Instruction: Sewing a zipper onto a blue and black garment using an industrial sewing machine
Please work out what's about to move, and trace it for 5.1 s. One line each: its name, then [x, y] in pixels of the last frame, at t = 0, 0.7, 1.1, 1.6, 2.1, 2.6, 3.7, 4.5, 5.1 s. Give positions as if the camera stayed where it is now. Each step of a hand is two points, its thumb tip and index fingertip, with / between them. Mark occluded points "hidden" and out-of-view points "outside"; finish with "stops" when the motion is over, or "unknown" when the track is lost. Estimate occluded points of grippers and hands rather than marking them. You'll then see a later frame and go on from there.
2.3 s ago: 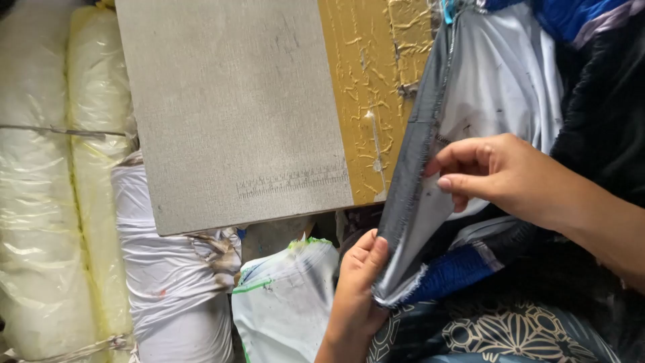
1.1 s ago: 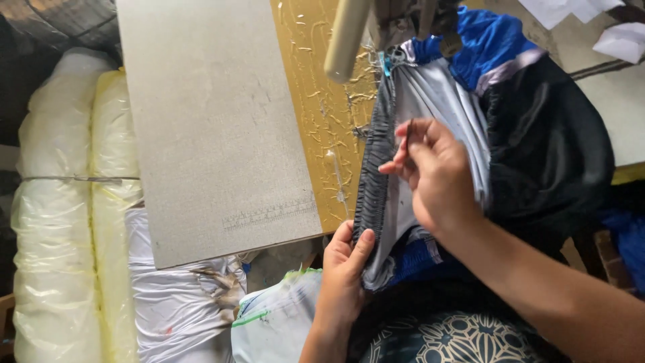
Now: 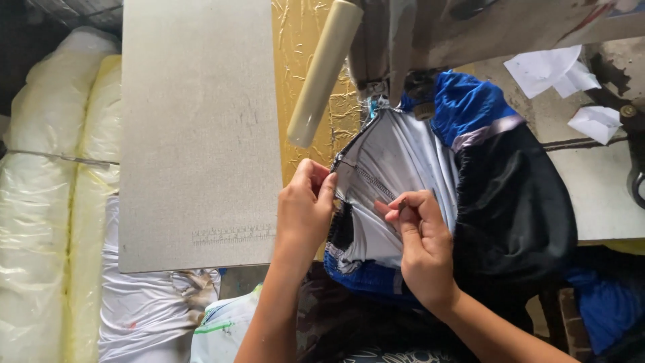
blue and black garment with white lining: [459, 182] [461, 183] [452, 198] [446, 209] [441, 213] [440, 217] [436, 217] stops
small metal razor blade: [402, 207] [398, 207] [391, 204] [384, 215] hidden hidden hidden hidden [372, 278]
left hand: [334, 176]/[329, 183] [372, 212]/[336, 209] [341, 270]/[331, 281] [349, 318]/[334, 335] [352, 320]/[329, 340] [350, 325]/[334, 339] [348, 327]/[332, 343] [351, 326]/[333, 343] [355, 332]/[325, 348]
right hand: [403, 210]/[392, 210] [402, 208]/[390, 208] [395, 207]/[387, 206] [388, 215]/[385, 211] [372, 245]/[365, 237] [366, 258]/[361, 257] [362, 270]/[358, 270] [374, 263]/[372, 264] [372, 281]/[374, 277]

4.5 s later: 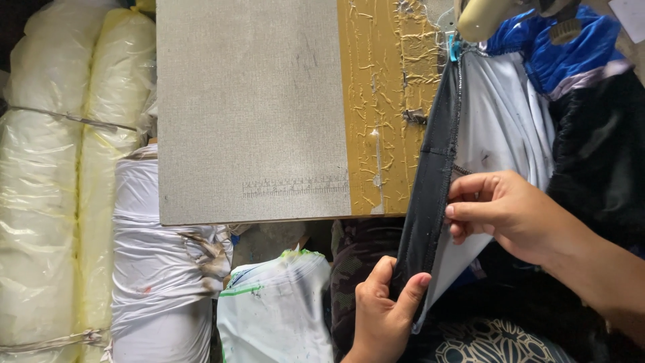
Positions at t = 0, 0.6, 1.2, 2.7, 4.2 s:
blue and black garment with white lining: [534, 156] [529, 157] [529, 156] [524, 158] [520, 157]
left hand: [426, 275]/[403, 292] [426, 282]/[393, 298] [427, 283]/[404, 297] [411, 280]/[404, 299] [406, 285]/[397, 314]
right hand: [445, 214]/[441, 215] [443, 232]/[443, 229] [448, 236]/[446, 239] [434, 240]/[422, 238] [433, 227]/[422, 225]

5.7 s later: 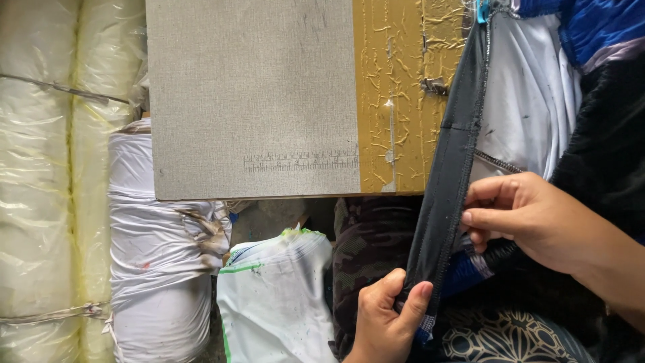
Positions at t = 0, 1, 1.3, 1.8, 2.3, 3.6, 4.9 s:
blue and black garment with white lining: [544, 136] [544, 141] [547, 142] [544, 141] [543, 145] [542, 150] [541, 151]
small metal razor blade: [463, 219] [461, 247] [460, 243] [460, 240] [458, 255] [456, 250] [456, 267]
left hand: [427, 283]/[391, 309] [429, 286]/[391, 310] [448, 303]/[434, 291] [437, 308]/[430, 301] [436, 309]/[436, 289] [429, 299]/[426, 302] [434, 305]/[431, 303]
right hand: [459, 221]/[450, 229] [464, 248]/[457, 248] [464, 245]/[455, 243] [461, 242]/[454, 240] [458, 256]/[447, 260] [456, 251]/[451, 254] [457, 269]/[451, 269]

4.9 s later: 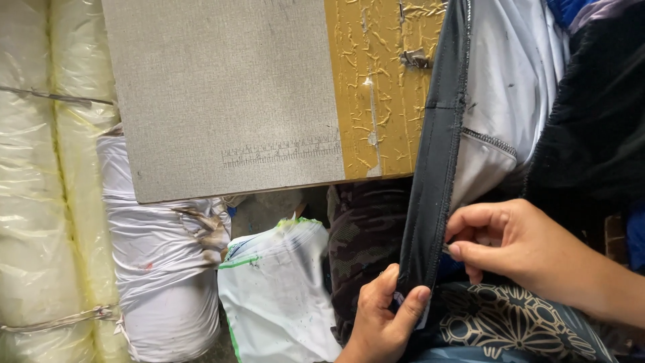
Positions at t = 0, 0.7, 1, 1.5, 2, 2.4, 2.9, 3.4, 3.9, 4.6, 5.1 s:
small metal razor blade: [446, 249] [444, 230] [442, 263] hidden hidden hidden hidden [443, 246] [447, 264] [448, 269] [449, 272]
left hand: [424, 290]/[423, 287] [423, 289]/[417, 292] [425, 291]/[421, 291] [423, 291]/[417, 295] [423, 291]/[417, 295] [423, 292]/[412, 303] [421, 301]/[415, 305] [424, 302]/[411, 309] [430, 306]/[411, 314] [430, 306]/[416, 311] [432, 310]/[424, 309]
right hand: [447, 251]/[442, 251] [444, 231]/[439, 232] [438, 265]/[435, 275] [433, 229]/[422, 228] [431, 203]/[419, 201] [436, 217]/[424, 212] [429, 236]/[419, 238] [439, 248]/[431, 254] [445, 266]/[445, 275] [451, 272]/[449, 280] [449, 274]/[438, 283]

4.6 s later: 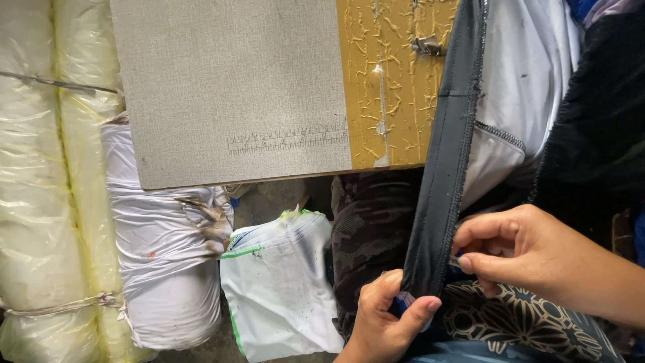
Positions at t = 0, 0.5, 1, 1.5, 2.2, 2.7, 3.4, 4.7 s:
left hand: [436, 297]/[421, 302] [437, 301]/[429, 301] [436, 315]/[416, 319] [434, 318]/[414, 321] [432, 316]/[416, 317] [440, 317]/[428, 315] [440, 316]/[425, 317] [442, 318]/[423, 319]
right hand: [457, 264]/[455, 273] [455, 266]/[444, 275] [450, 270]/[444, 278] [456, 274]/[460, 285] [458, 267]/[450, 270] [459, 276]/[454, 288] [451, 270]/[437, 277] [453, 265]/[441, 274]

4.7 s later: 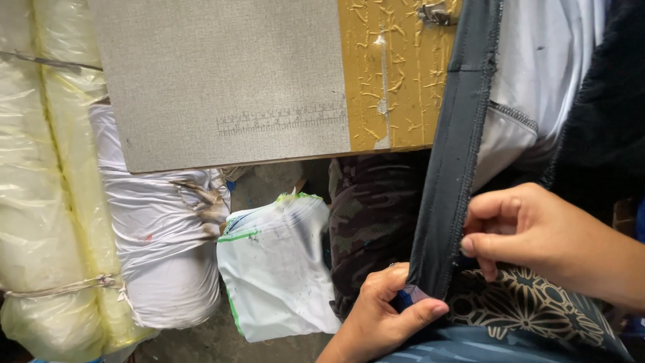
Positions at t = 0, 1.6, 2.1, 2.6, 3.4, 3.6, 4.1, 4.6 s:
blue and black garment with white lining: [549, 101] [531, 115] [566, 99] [589, 72] [516, 58] outside outside [638, 18]
small metal razor blade: [461, 246] [496, 194] hidden hidden outside hidden hidden hidden
left hand: [444, 304]/[425, 305] [385, 265]/[403, 240] [408, 242]/[420, 219] [440, 200]/[444, 175] [396, 137]/[395, 117] [452, 96]/[450, 79] [462, 83]/[469, 39] [518, 13]/outside
right hand: [457, 250]/[444, 259] [520, 195]/[487, 185] unknown

